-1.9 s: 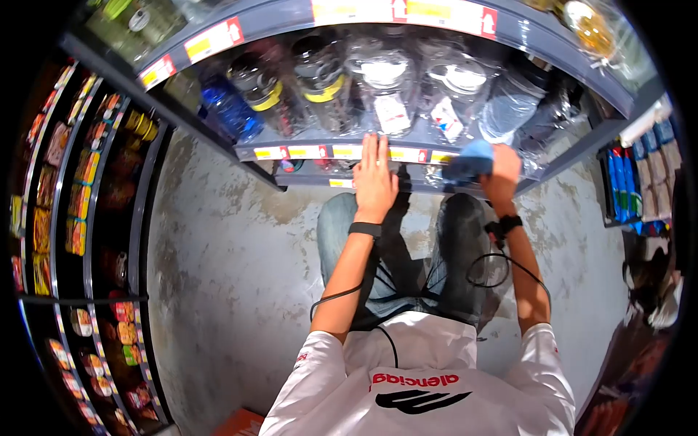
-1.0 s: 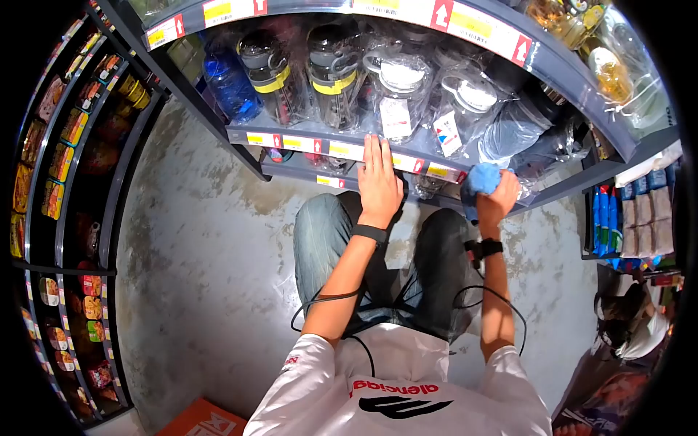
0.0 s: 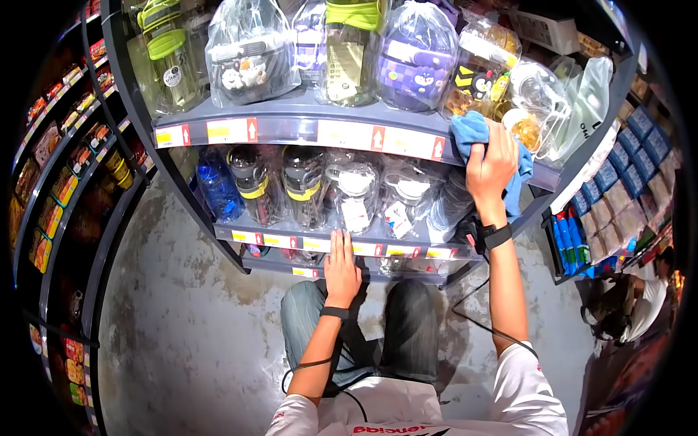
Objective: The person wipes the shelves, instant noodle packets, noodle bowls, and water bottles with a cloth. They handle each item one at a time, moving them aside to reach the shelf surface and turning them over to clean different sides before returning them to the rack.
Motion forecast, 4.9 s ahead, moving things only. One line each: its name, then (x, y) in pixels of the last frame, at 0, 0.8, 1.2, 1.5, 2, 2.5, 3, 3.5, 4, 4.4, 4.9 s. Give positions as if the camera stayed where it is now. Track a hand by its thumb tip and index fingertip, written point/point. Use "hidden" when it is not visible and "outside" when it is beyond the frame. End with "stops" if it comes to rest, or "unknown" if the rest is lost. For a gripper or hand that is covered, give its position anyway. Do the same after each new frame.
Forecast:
blue cleaning cloth: (480, 140) (486, 144) (480, 142) (480, 142) (483, 143) (515, 172) (484, 151) (479, 138) (479, 139) (442, 137) (408, 115)
left hand: (356, 264)/(346, 230) (360, 107)/(348, 106) (353, 106)/(344, 107) (349, 106)/(339, 108) (348, 104)/(337, 108) (345, 105)/(335, 110) (348, 108)/(336, 108) (350, 106)/(341, 110) (358, 116)/(343, 112) (357, 113)/(342, 111) (405, 130)/(399, 89)
right hand: (478, 134)/(482, 116) (477, 127)/(484, 128) (478, 137)/(485, 127) (476, 138)/(482, 125) (479, 139)/(490, 122) (478, 137)/(486, 128) (477, 137)/(485, 129) (471, 135)/(481, 125) (473, 137)/(481, 122) (404, 122)/(423, 108) (403, 106)/(402, 79)

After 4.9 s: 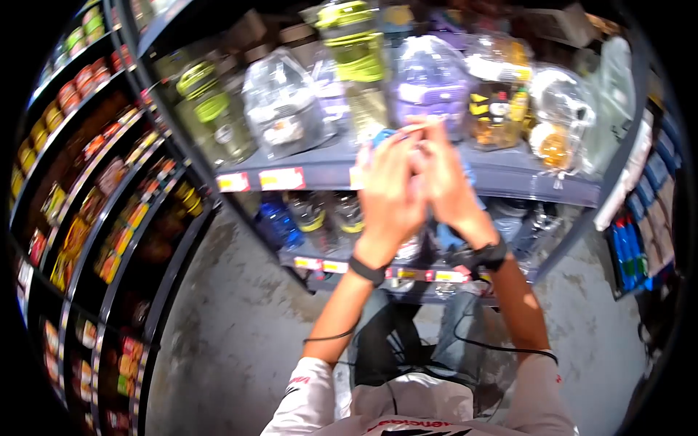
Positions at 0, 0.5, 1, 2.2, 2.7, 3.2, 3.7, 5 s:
blue cleaning cloth: (420, 158) (438, 187) (381, 186) (273, 196) (239, 202) (314, 261) (360, 278) (467, 325)
clear plastic-wrapped bottle with white lid: (403, 226) (403, 226) (403, 226) (403, 226) (403, 226) (403, 226) (403, 226) (398, 256)
left hand: (421, 172)/(409, 135) (424, 169)/(420, 147) (365, 170)/(358, 146) (252, 169)/(243, 157) (208, 190)/(204, 187) (308, 248)/(300, 246) (359, 265)/(351, 266) (397, 273)/(380, 249)
right hand: (413, 152)/(410, 125) (491, 151)/(496, 154) (489, 151)/(494, 154) (491, 153)/(494, 150) (495, 153)/(499, 154) (495, 154)/(498, 155) (451, 256)/(455, 238) (490, 312)/(477, 304)

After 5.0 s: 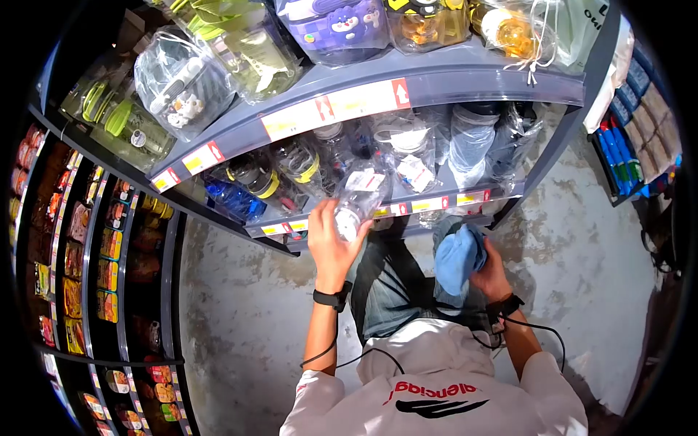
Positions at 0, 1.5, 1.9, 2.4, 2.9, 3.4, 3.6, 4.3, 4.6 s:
blue cleaning cloth: (458, 257) (461, 244) (469, 255) (503, 263) (486, 269) (500, 276) stops
clear plastic-wrapped bottle with white lid: (359, 198) (403, 263) (403, 271) (347, 235) (344, 194) (364, 149) (374, 159) (365, 155) (365, 155)
left hand: (361, 219)/(332, 198) (375, 278)/(361, 255) (341, 265)/(358, 258) (320, 254)/(304, 242) (358, 209)/(324, 173) (364, 158)/(353, 120) (369, 164)/(358, 127) (304, 164)/(277, 139) (333, 203)/(324, 193)
right hand: (481, 238)/(465, 231) (444, 254)/(454, 229) (487, 245)/(470, 239) (503, 268)/(508, 251) (495, 266)/(496, 250) (514, 263)/(509, 254) (515, 266)/(513, 256) (516, 263)/(514, 253) (516, 257)/(511, 249)

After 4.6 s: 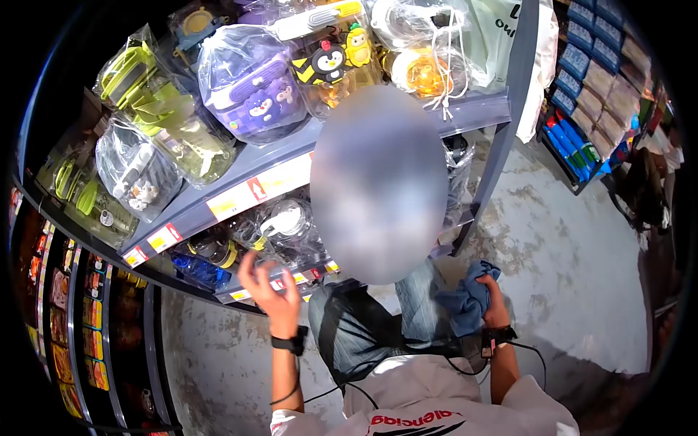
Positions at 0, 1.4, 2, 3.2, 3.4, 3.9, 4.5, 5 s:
blue cleaning cloth: (467, 299) (464, 283) (471, 244) (417, 200) (420, 209) (432, 211) (481, 131) (372, 181)
pale blue bottle with dark lid: hidden (417, 192) (408, 197) (408, 191) (408, 187) (415, 167) (414, 179) hidden
left hand: (283, 267)/(274, 259) (429, 144)/(409, 129) (432, 200)/(388, 162) (420, 193)/(409, 170) (426, 194)/(403, 168) (430, 171)/(402, 151) (423, 148)/(391, 131) (360, 261)/(351, 271)
right hand: (477, 280)/(471, 273) (488, 259)/(472, 257) (488, 231)/(479, 214) (412, 222)/(405, 181) (414, 227)/(409, 197) (433, 226)/(433, 189) (469, 143)/(478, 96) (368, 205)/(352, 173)

